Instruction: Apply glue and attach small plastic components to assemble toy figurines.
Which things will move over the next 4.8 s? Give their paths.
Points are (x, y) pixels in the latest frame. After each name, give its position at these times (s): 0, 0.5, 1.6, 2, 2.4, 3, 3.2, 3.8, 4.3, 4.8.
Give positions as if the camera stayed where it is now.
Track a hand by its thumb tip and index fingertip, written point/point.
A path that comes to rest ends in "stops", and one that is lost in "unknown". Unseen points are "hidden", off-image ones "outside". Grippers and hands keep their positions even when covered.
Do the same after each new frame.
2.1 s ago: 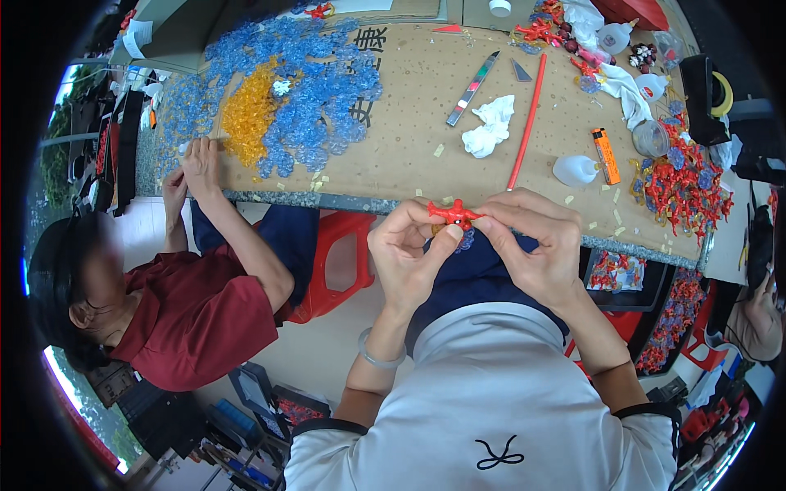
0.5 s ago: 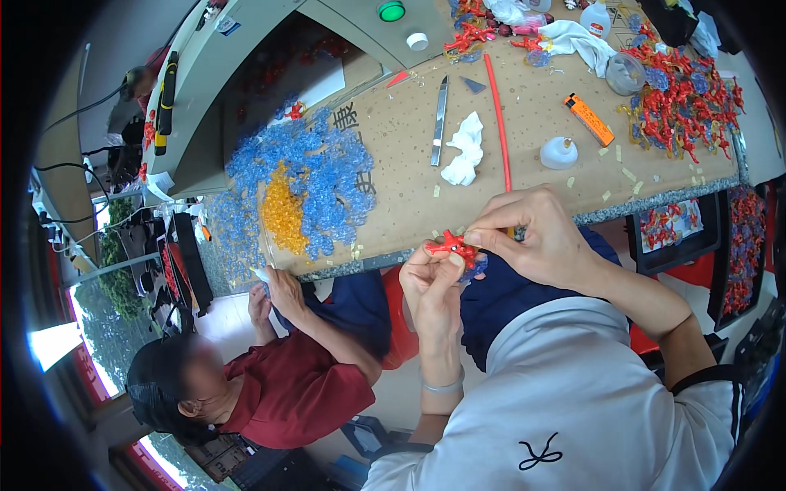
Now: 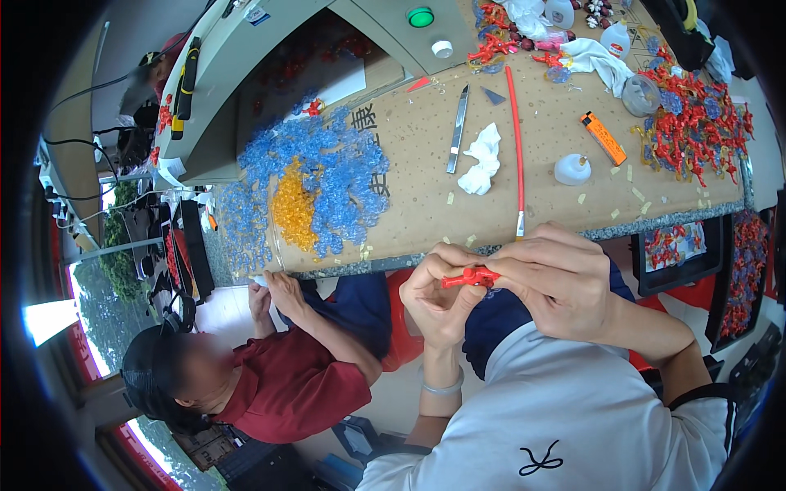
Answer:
red toy figurine with amber rings and blue base: (474, 277) (476, 300) (495, 339) (504, 329) (503, 326) (471, 341) hidden hidden hidden hidden
left hand: (485, 283)/(466, 285) (480, 284)/(465, 291) (494, 320)/(462, 341) (503, 313)/(469, 335) (502, 318)/(493, 316) (472, 332)/(450, 329) (454, 321)/(430, 319) (455, 313)/(430, 312) (462, 312)/(438, 309) (463, 310)/(439, 303)
right hand: (510, 279)/(502, 263) (511, 307)/(505, 292) (527, 341)/(505, 337) (536, 325)/(516, 318) (531, 327)/(517, 313) (510, 363)/(506, 356) (514, 380)/(508, 373) (512, 385)/(511, 374) (526, 390)/(522, 380) (524, 375)/(525, 367)

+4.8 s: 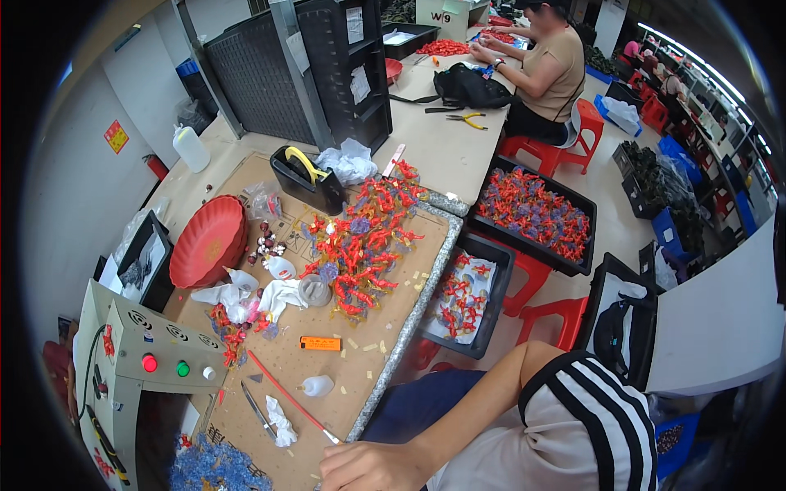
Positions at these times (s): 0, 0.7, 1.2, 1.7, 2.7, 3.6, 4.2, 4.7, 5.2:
red toy figurine with amber rings and blue base: hidden outside outside outside (360, 480) outside (368, 489) (371, 474) (374, 476)
left hand: outside (363, 489)/outside outside outside (370, 484)/outside outside (376, 490)/outside (375, 476)/(372, 480) (377, 477)/(374, 481)
right hand: outside (375, 486)/(351, 486) outside/(369, 486) (373, 490)/(362, 490) (364, 470)/(357, 468) outside/(384, 487) (373, 480)/(368, 479) (375, 463)/(373, 464) (377, 464)/(375, 466)

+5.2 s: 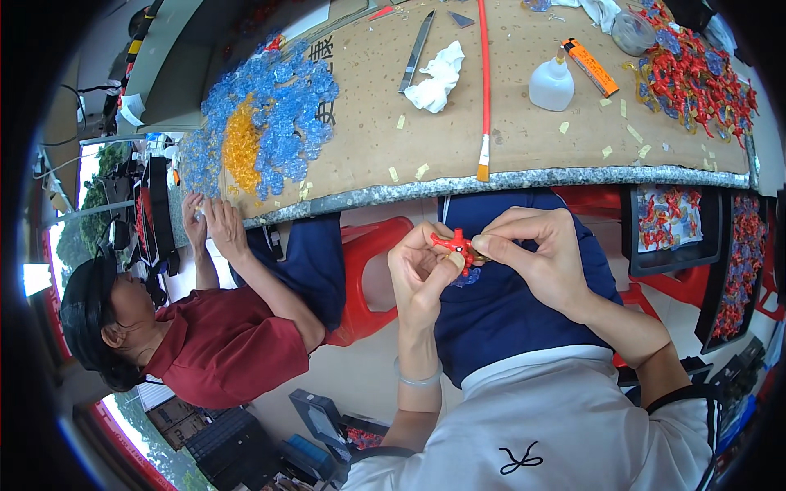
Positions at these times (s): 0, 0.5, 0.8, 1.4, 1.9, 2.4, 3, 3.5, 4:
red toy figurine with amber rings and blue base: (461, 250) (464, 258) (463, 252) (464, 249) (461, 241) (452, 235) (460, 232) (459, 249) (455, 268)
left hand: (458, 254)/(449, 256) (461, 262)/(453, 262) (457, 259)/(457, 255) (455, 255)/(461, 251) (451, 243)/(460, 237) (439, 238)/(455, 229) (446, 240)/(461, 221) (450, 254)/(447, 226) (435, 251)/(447, 250)
right hand: (486, 243)/(479, 242) (494, 254)/(485, 253) (486, 245)/(482, 248) (482, 240)/(486, 248) (478, 250)/(484, 237) (463, 262)/(469, 232) (470, 254)/(472, 230) (469, 272)/(476, 246) (464, 286)/(468, 261)

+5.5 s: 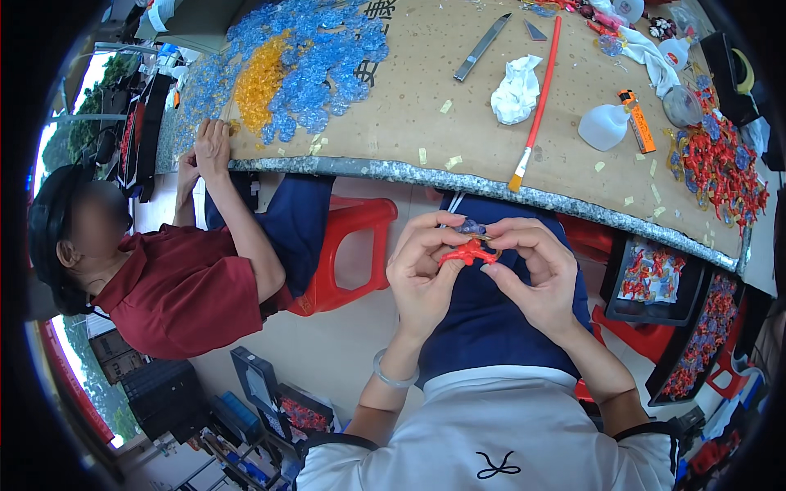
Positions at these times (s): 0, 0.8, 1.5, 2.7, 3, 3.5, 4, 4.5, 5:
right hand: (493, 269)/(496, 243) (492, 267)/(499, 245) (488, 262)/(487, 253) (494, 253)/(499, 230) (504, 243)/(505, 225) (506, 239)/(500, 232) (504, 251)/(503, 233) (503, 256)/(501, 238) (504, 251)/(503, 229)

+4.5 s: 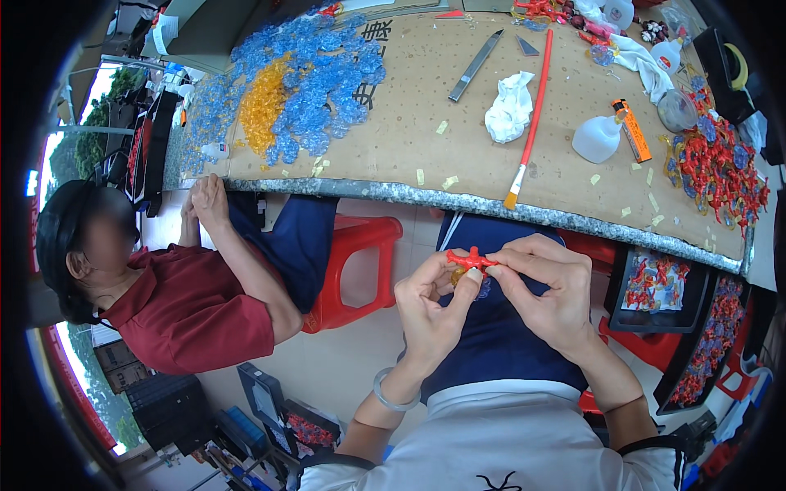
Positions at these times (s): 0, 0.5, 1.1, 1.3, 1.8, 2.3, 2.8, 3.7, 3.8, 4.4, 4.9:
red toy figurine with amber rings and blue base: (473, 265) (475, 255) (484, 247) (486, 249) (493, 263) (492, 262) (490, 255) (448, 240) (444, 243) (459, 245) (516, 257)
left hand: (476, 271)/(474, 258) (476, 263)/(473, 248) (485, 272)/(465, 225) (488, 274)/(467, 226) (491, 286)/(467, 233) (471, 271)/(488, 240) (498, 285)/(473, 229) (462, 268)/(428, 216) (459, 268)/(430, 219) (464, 267)/(457, 220) (520, 285)/(511, 232)
right hand: (501, 273)/(497, 256) (501, 268)/(500, 247) (511, 251)/(511, 230) (513, 242)/(506, 232) (498, 243)/(491, 248) (501, 247)/(490, 242) (515, 258)/(515, 240) (540, 149)/(543, 122) (537, 143)/(544, 118) (733, 140)/(740, 117) (738, 113)/(741, 104)

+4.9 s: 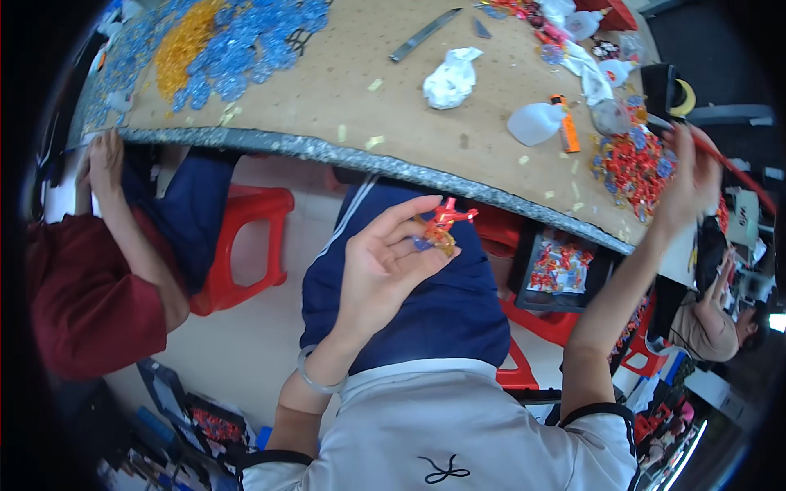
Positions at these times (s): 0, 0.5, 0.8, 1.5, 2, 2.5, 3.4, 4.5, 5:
red toy figurine with amber rings and blue base: (441, 226) (441, 236) (438, 241) (436, 236) (429, 232) (430, 234) (421, 227) (425, 241) (426, 241)
long red-handled paintbrush: (712, 152) (568, 153) (567, 141) (572, 159) (574, 229) (573, 212) (607, 129) (578, 100) (578, 100)
left hand: (447, 255)/(436, 200) (445, 251)/(439, 215) (441, 258)/(440, 221) (442, 263)/(433, 213) (436, 259)/(421, 200) (436, 260)/(419, 196) (435, 260)/(407, 191) (426, 252)/(404, 198) (426, 253)/(399, 204)
right hand: (679, 131)/(683, 125) (489, 208)/(492, 190) (489, 200)/(495, 182) (502, 194)/(510, 181) (502, 234)/(505, 226) (503, 241)/(501, 233) (593, 157)/(603, 138) (440, 228)/(436, 225) (443, 225)/(434, 227)

